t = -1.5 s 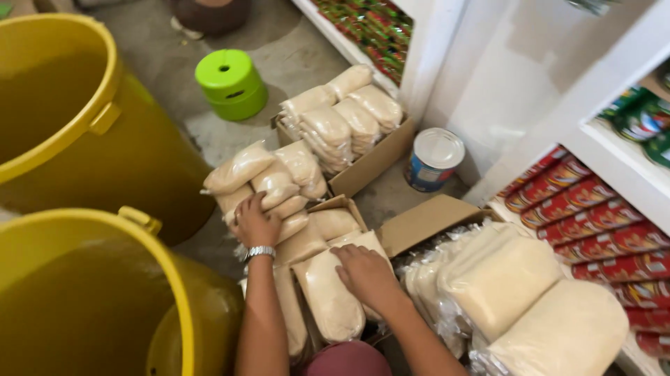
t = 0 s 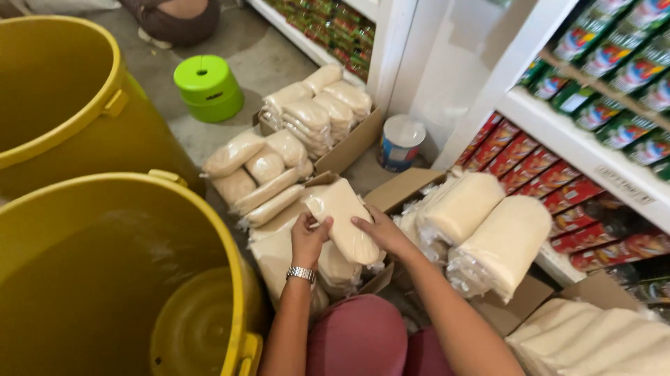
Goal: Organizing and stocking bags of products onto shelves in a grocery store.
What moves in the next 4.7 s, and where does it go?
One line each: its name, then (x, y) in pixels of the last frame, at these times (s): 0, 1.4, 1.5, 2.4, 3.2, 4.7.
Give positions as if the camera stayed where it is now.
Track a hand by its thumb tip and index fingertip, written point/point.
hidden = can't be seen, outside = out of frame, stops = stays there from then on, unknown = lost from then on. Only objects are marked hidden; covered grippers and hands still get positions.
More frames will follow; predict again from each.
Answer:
clear bag of pale sugar: (345, 221) (361, 212) (361, 212) (361, 212) (356, 198) (349, 214)
clear bag of pale sugar: (267, 192) (276, 186) (276, 184) (267, 171) (327, 237) (314, 238)
clear bag of pale sugar: (274, 207) (274, 207) (274, 207) (274, 207) (274, 207) (264, 196)
left hand: (328, 218)/(323, 213) (273, 198)/(263, 183) (278, 196)/(264, 180) (269, 175)/(256, 172) (315, 226)/(277, 206) (293, 208)/(278, 193)
right hand: (353, 218)/(355, 210) (337, 248)/(332, 244) (339, 247)/(328, 243) (326, 233)/(321, 203) (366, 192)/(373, 182) (325, 248)/(319, 222)

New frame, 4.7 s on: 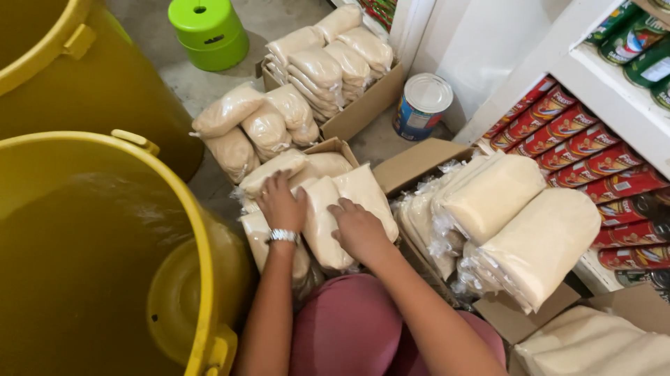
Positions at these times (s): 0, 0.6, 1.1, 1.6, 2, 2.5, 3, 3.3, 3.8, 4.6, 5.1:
clear bag of pale sugar: (272, 172) (288, 171) (289, 168) (283, 215) (278, 235) (278, 237) (279, 234) (267, 236) stops
clear bag of pale sugar: (228, 111) (228, 111) (228, 111) (228, 111) (228, 111) (228, 111) (228, 111) (228, 111) (239, 104) (264, 109) (398, 154)
left hand: (303, 188)/(288, 170) (280, 184)/(271, 167) (281, 182)/(263, 164) (280, 223)/(259, 193) (284, 247)/(271, 218) (302, 251)/(284, 223) (311, 239)/(289, 212) (268, 160)/(270, 154) (210, 122)/(193, 136) (257, 118)/(248, 115) (365, 208)/(362, 187)
right hand: (335, 237)/(331, 207) (341, 237)/(331, 215) (322, 222)/(331, 186) (301, 230)/(307, 201) (323, 228)/(313, 205) (342, 238)/(329, 209) (349, 226)/(337, 218) (355, 220)/(346, 208) (348, 218)/(340, 207) (339, 171)/(341, 164) (404, 140)/(355, 141)

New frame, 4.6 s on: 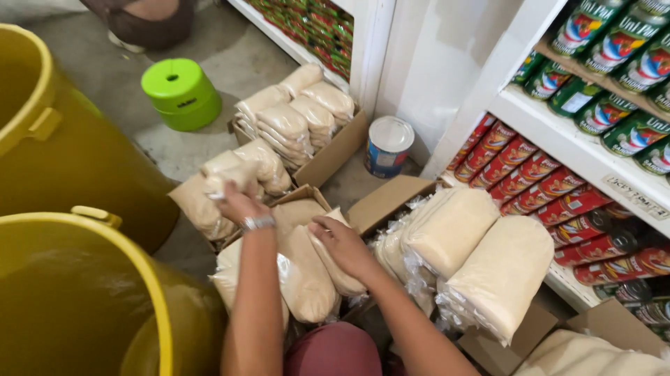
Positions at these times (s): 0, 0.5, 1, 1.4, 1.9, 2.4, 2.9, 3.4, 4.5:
clear bag of pale sugar: (340, 256) (340, 256) (340, 256) (340, 256) (340, 256) (340, 256) (340, 256) (340, 256) (336, 243)
clear bag of pale sugar: (232, 175) (352, 228) (324, 240) (307, 262) (308, 251) (334, 254) (295, 282) (291, 284) (296, 288)
left hand: (228, 181)/(220, 179) (340, 270)/(334, 250) (334, 263)/(311, 233) (295, 256)/(290, 233) (281, 250)/(299, 233) (311, 271)/(290, 242) (253, 262)/(251, 247) (257, 269)/(252, 260) (323, 277)/(294, 241)
right hand: (313, 229)/(315, 219) (369, 197)/(323, 201) (318, 236)/(322, 220) (309, 232)/(312, 225) (318, 231)/(322, 216) (348, 219)/(341, 222) (310, 247)/(309, 246) (308, 255)/(314, 238) (338, 247)/(349, 231)

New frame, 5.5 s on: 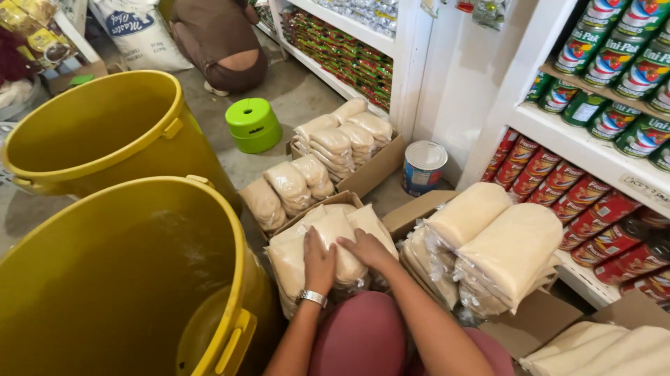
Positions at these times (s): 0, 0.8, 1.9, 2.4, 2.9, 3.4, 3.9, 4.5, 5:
clear bag of pale sugar: (373, 230) (369, 234) (363, 219) (363, 219) (364, 228) (361, 229) (368, 229) (358, 230) (355, 230)
left hand: (333, 245)/(312, 227) (361, 239)/(351, 216) (363, 247)/(348, 227) (359, 248)/(347, 227) (313, 250)/(294, 235) (329, 253)/(315, 230) (343, 228)/(332, 214) (324, 256)/(308, 236) (339, 256)/(321, 232)
right hand: (339, 240)/(357, 235) (370, 233)/(382, 222) (358, 228)/(370, 199) (359, 238)/(366, 207) (363, 233)/(375, 209) (365, 229)/(382, 205) (372, 223)/(386, 219) (360, 222)/(373, 199) (345, 238)/(361, 210)

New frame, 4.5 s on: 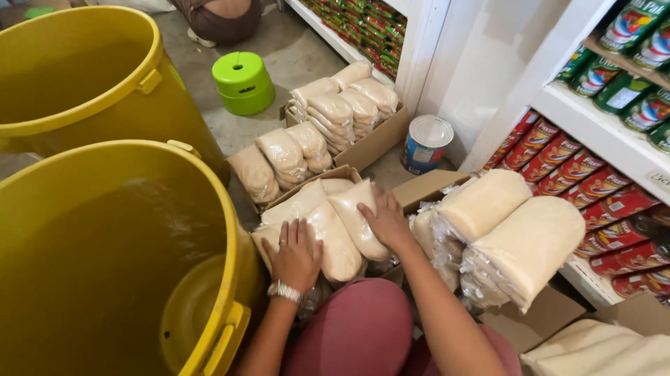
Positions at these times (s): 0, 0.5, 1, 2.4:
large yellow plastic bin: (120, 266) (120, 266) (120, 266) (98, 265)
left hand: (321, 242)/(305, 219) (338, 243)/(320, 216) (338, 248)/(322, 220) (205, 345)/(170, 316)
right hand: (361, 208)/(377, 184) (344, 223)/(363, 194) (347, 227)/(371, 197) (340, 258)/(341, 218)

